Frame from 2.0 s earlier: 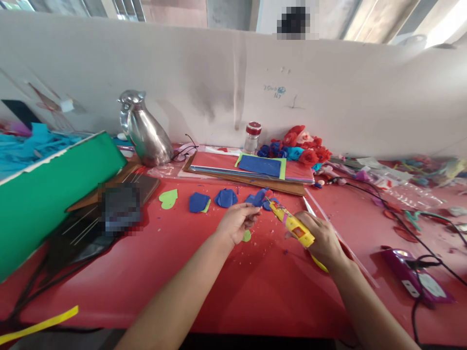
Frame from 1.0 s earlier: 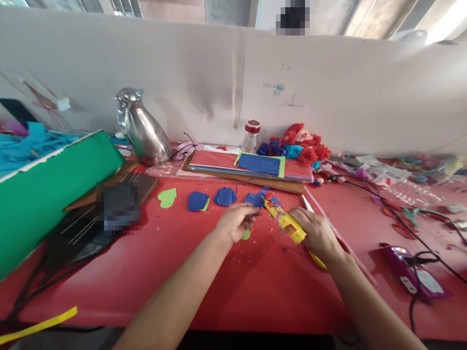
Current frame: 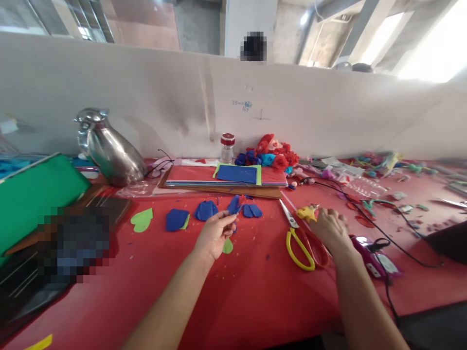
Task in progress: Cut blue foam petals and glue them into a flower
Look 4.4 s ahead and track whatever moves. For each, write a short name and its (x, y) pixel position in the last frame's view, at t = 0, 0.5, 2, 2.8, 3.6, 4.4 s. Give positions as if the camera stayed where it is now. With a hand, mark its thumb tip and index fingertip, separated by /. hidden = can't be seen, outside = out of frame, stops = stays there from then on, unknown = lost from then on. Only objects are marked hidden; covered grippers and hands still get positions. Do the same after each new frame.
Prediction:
blue and red flower bud: (234, 205) (239, 207) (243, 211) (241, 213) (238, 210) (236, 208)
left hand: (239, 216)/(233, 217) (242, 218)/(238, 217) (246, 218)/(242, 217) (244, 217)/(239, 217) (246, 217)/(243, 215) (243, 214)/(246, 216)
right hand: (308, 214)/(311, 211) (245, 216)/(244, 214) (244, 219)/(246, 221) (243, 224)/(239, 221) stops

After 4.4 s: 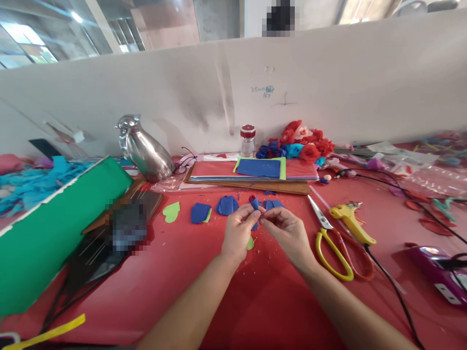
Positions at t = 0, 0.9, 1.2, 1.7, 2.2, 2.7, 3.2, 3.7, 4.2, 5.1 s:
blue and red flower bud: (255, 204) (256, 207) (253, 207) (258, 205) (257, 206) (258, 206) (264, 208) (254, 200) stops
left hand: (262, 211)/(266, 213) (263, 212)/(264, 216) (259, 212)/(264, 216) (263, 213)/(263, 210) (261, 212)/(265, 214) (264, 214)/(263, 216) (264, 216)/(265, 215) (260, 209)/(256, 208) stops

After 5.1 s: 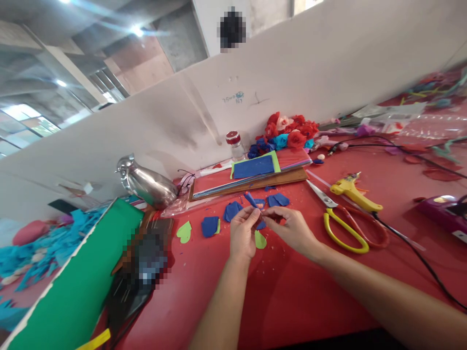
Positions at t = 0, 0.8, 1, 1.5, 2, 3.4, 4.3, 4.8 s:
yellow hot glue gun: (353, 193) (353, 193) (353, 193) (347, 187) (326, 200) (296, 213) stops
blue and red flower bud: (250, 200) (254, 199) (249, 198) (252, 197) (253, 197) (262, 199) stops
right hand: (265, 218)/(259, 217) (263, 216)/(258, 217) (280, 203)/(275, 202) (344, 190)/(354, 198) (320, 212)/(315, 211) (288, 222)/(298, 236) stops

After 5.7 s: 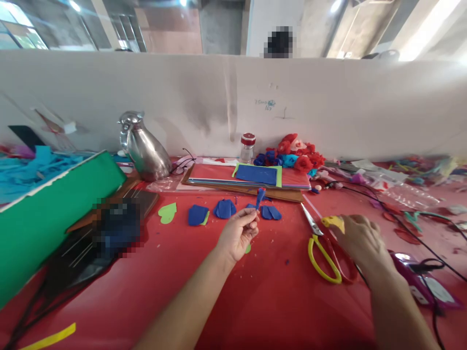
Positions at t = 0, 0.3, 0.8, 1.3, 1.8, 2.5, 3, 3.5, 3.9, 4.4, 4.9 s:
blue and red flower bud: (260, 197) (256, 197) (262, 201) (264, 203) (262, 206) (264, 202) (281, 186) (275, 194) (281, 191) (276, 193) (275, 194)
left hand: (258, 212)/(255, 213) (259, 213)/(252, 214) (263, 217)/(257, 219) (265, 219)/(257, 224) (264, 223)/(257, 226) (263, 219)/(257, 221) (216, 195)/(217, 196) (245, 223)/(242, 220) (246, 215)/(247, 214) (213, 205)/(216, 205) (225, 214)/(227, 213)
right hand: (328, 219)/(329, 220) (258, 214)/(256, 210) (261, 214)/(261, 213) (264, 214)/(264, 217) (263, 218)/(265, 219) (259, 217)/(259, 217) (275, 199)/(274, 198) (271, 206)/(270, 206) (279, 201)/(277, 203) (274, 205)/(272, 206) (272, 206)/(272, 207)

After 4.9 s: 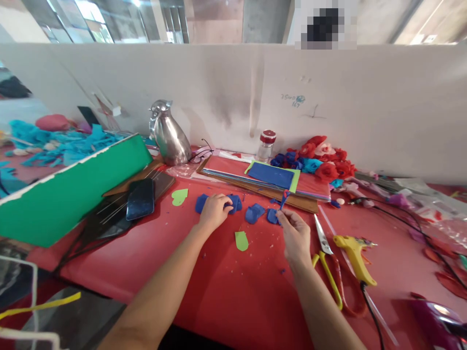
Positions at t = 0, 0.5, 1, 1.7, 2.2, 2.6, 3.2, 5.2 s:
blue and red flower bud: (284, 199) (281, 201) (279, 202) (279, 199) (279, 197) (273, 197) (266, 202) (268, 202)
blue foam petal: hidden (234, 203) (230, 201) (228, 194) (261, 208) (256, 210) (258, 205) (264, 206)
left hand: (230, 209)/(232, 208) (228, 207)/(231, 210) (223, 199)/(225, 201) (233, 193)/(225, 191) (265, 206)/(259, 207) (255, 206)/(256, 206) (260, 202)/(256, 205) (263, 214)/(265, 218)
right hand: (279, 211)/(278, 212) (276, 213)/(275, 213) (274, 213)/(274, 213) (276, 213)/(274, 215) (277, 211)/(275, 211) (272, 213)/(270, 213) (266, 215)/(265, 213) (268, 215)/(267, 213)

